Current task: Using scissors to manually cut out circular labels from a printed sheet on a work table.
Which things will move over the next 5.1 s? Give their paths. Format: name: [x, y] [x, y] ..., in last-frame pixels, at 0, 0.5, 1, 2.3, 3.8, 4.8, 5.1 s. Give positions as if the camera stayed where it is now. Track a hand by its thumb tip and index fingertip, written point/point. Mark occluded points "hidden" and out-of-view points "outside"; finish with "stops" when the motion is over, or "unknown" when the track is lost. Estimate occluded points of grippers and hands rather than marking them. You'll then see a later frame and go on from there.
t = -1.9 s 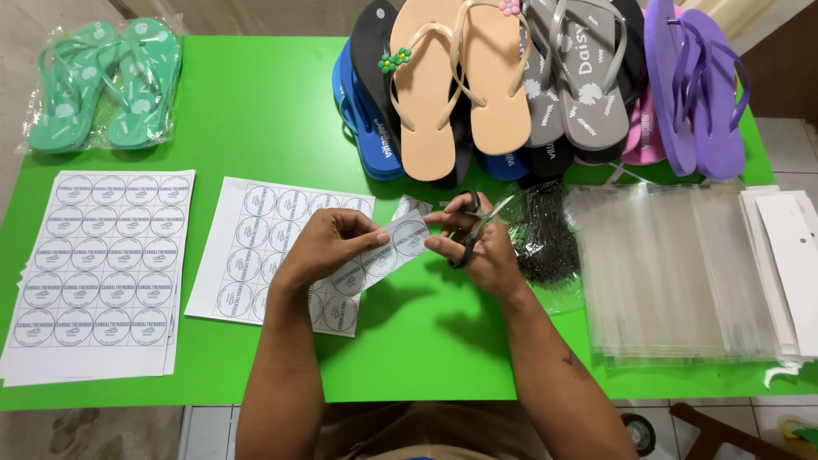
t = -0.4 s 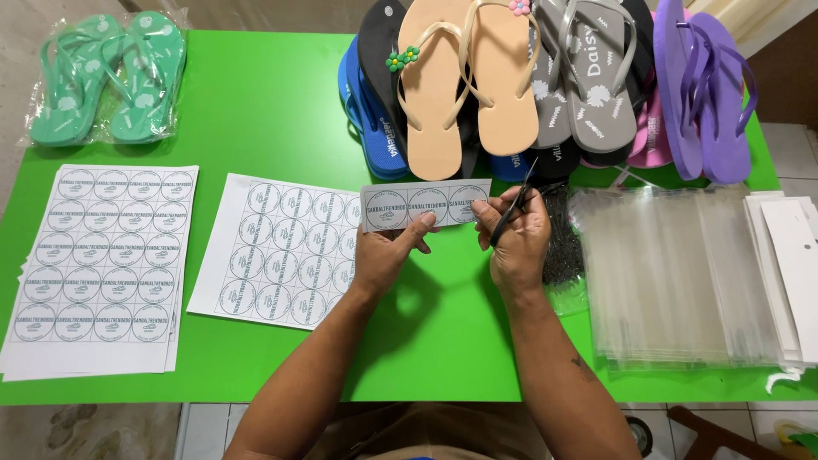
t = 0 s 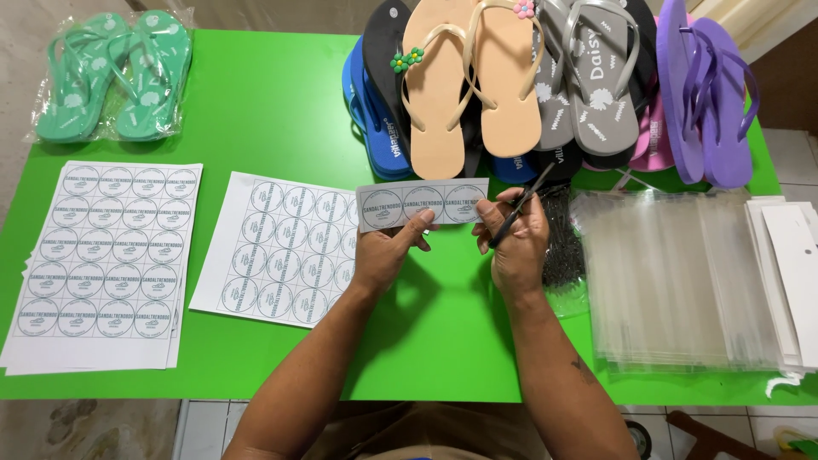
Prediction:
black-handled scissors: [519, 207] [437, 258] [443, 258] [442, 254] stops
paper strip of round labels: [422, 204] [391, 189] [415, 204] [413, 203] [407, 200] [411, 206] [411, 206]
left hand: [433, 211]/[429, 217] [403, 198]/[400, 196] [426, 211]/[425, 210] [425, 211]/[422, 211] [426, 204]/[425, 207] [432, 206]/[427, 213] [431, 207]/[427, 217]
right hand: [482, 204]/[501, 199] [424, 262]/[422, 292] [422, 258]/[427, 291] [421, 254]/[429, 292] [415, 256]/[431, 293] stops

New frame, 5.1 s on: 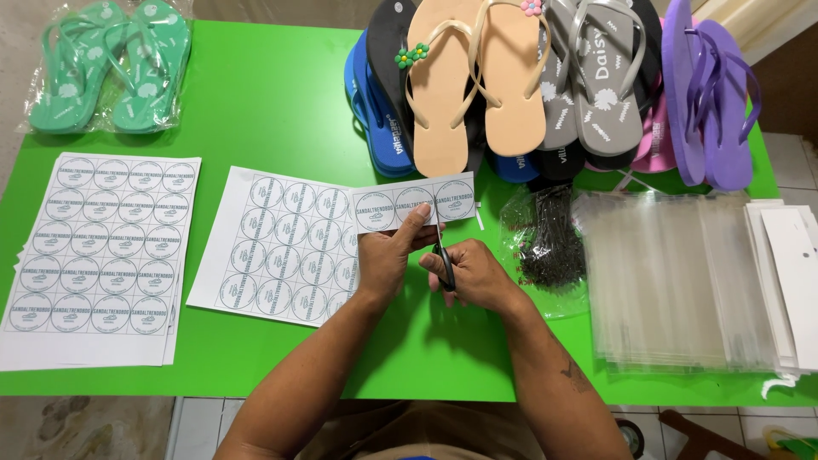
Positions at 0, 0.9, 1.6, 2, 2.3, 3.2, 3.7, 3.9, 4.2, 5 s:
black-handled scissors: [442, 249] [448, 247] [448, 247] [450, 247] [450, 246] [453, 242] [452, 249] [439, 260] [458, 251] [532, 213]
paper strip of round labels: [414, 203] [421, 207] [421, 207] [423, 210] [425, 209] [426, 212] [407, 213] [387, 199] [371, 189] [351, 190]
single square paper label: hidden hidden hidden hidden hidden hidden [465, 212] [439, 197] [427, 184] [469, 203]
left hand: [434, 205]/[430, 215] [438, 212]/[428, 209] [435, 213]/[427, 209] [442, 215]/[429, 208] [441, 216]/[429, 208] [442, 224]/[428, 216] [442, 219]/[431, 208] [425, 204]/[417, 199] [411, 192]/[402, 199] [361, 189]/[370, 206]
right hand: [418, 255]/[433, 289] [422, 251]/[436, 286] [423, 252]/[438, 287] [424, 250]/[439, 284] [425, 250]/[439, 284] [429, 245]/[440, 281] [423, 250]/[439, 286] [417, 274]/[440, 306] [436, 265]/[443, 283] [483, 203]/[509, 195]

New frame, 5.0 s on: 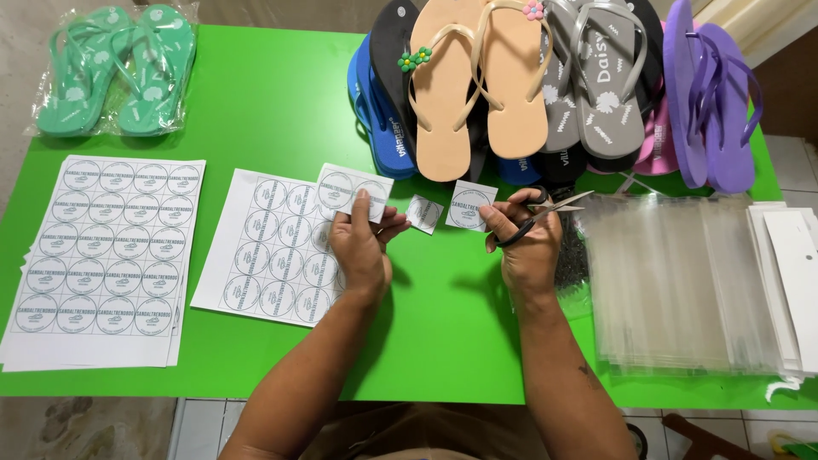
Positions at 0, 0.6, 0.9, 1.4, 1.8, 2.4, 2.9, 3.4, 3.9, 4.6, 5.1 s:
black-handled scissors: [534, 216] [523, 216] [514, 218] [501, 222] [496, 220] [441, 257] stops
paper strip of round labels: [354, 193] [341, 220] stops
single square paper label: [472, 206] [461, 209] [449, 215] [440, 209] [429, 203] [415, 200] stops
left hand: [365, 191]/[373, 209] [342, 218]/[399, 227] [454, 228]/[446, 233] [425, 212]/[421, 211] [429, 209]/[425, 216] [417, 205]/[413, 217] [423, 210]/[418, 221] stops
right hand: [486, 206]/[512, 198] [475, 208]/[500, 202] [464, 215]/[489, 207] [453, 224]/[479, 211] [455, 219]/[463, 217] [425, 261]/[427, 289] [426, 255]/[429, 288] stops

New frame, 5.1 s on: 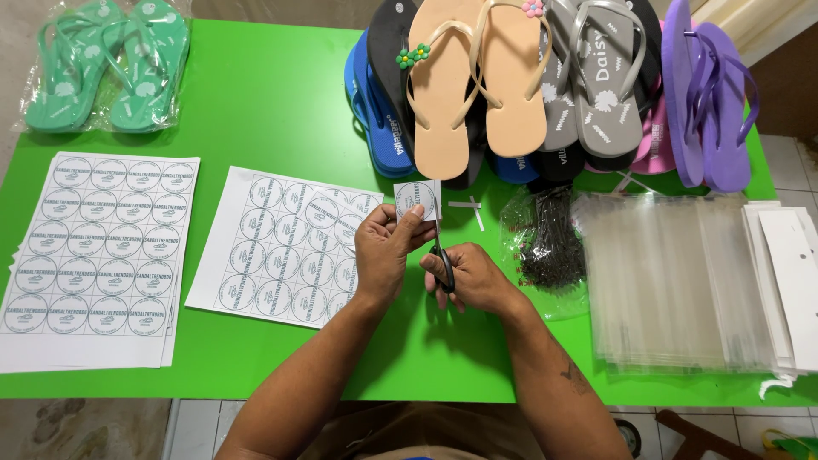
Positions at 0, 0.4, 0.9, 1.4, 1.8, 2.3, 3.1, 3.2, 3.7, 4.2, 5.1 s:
single square paper label: [417, 202] [416, 201] [415, 201] [410, 205] [410, 207] [411, 208] [410, 210] [411, 211] [412, 214] stops

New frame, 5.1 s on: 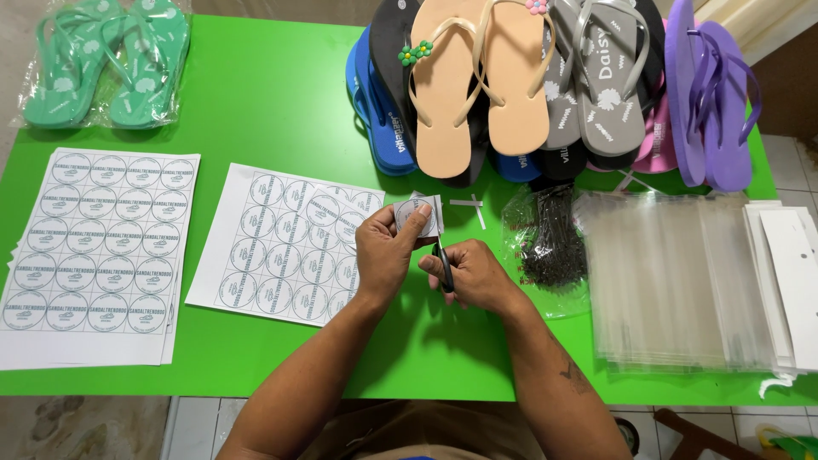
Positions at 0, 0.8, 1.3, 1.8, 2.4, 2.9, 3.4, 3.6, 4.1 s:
black-handled scissors: [442, 252] [442, 251] [442, 250] [443, 250] [454, 236] [505, 219] [489, 220] [479, 218] [469, 215]
single square paper label: [415, 216] [415, 217] [416, 217] [416, 217] [421, 216] [419, 200] [433, 206] [409, 193] [422, 207]
left hand: [426, 209]/[423, 211] [427, 207]/[424, 212] [429, 209]/[424, 215] [429, 210]/[425, 216] [431, 206]/[429, 212] [404, 197]/[413, 191] [438, 217]/[426, 196] [410, 203]/[408, 199] [421, 220]/[415, 208]
right hand: [418, 258]/[433, 288] [417, 256]/[435, 288] [417, 256]/[434, 286] [417, 255]/[435, 288] [430, 233]/[438, 274] [459, 211]/[477, 206] [457, 214]/[483, 211] [455, 222]/[488, 211] [449, 233]/[488, 215]

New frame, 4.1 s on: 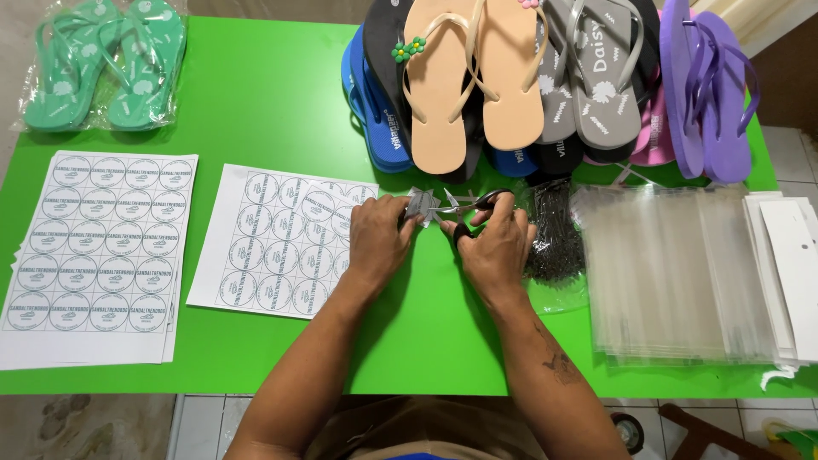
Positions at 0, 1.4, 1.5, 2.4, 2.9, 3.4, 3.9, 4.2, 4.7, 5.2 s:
black-handled scissors: [465, 211] [483, 208] [478, 207] [461, 222] [454, 221] [448, 218] [461, 206] [485, 205] [483, 205] [480, 216]
paper strip of round labels: [329, 211] [329, 211] [329, 211] [329, 211] [329, 211] [329, 211] [330, 214] [332, 210] [331, 191] [420, 203]
single square paper label: [419, 204] [454, 215] [450, 216] [431, 229] [422, 224] stops
left hand: [418, 217]/[412, 205] [421, 229]/[414, 192] [414, 231]/[414, 194] [426, 255]/[415, 189] [424, 249]/[412, 183] [415, 237]/[405, 180] [338, 206]/[289, 189] [336, 220]/[287, 198] [330, 198]/[306, 185] [417, 209]/[401, 197]
right hand: [446, 230]/[485, 211] [457, 210]/[488, 202] [454, 211]/[485, 201] [444, 246]/[467, 210] [428, 237]/[458, 209] [420, 234]/[452, 209] [434, 213]/[469, 203] [457, 195]/[485, 196] [453, 199]/[482, 197] [442, 215]/[473, 201]

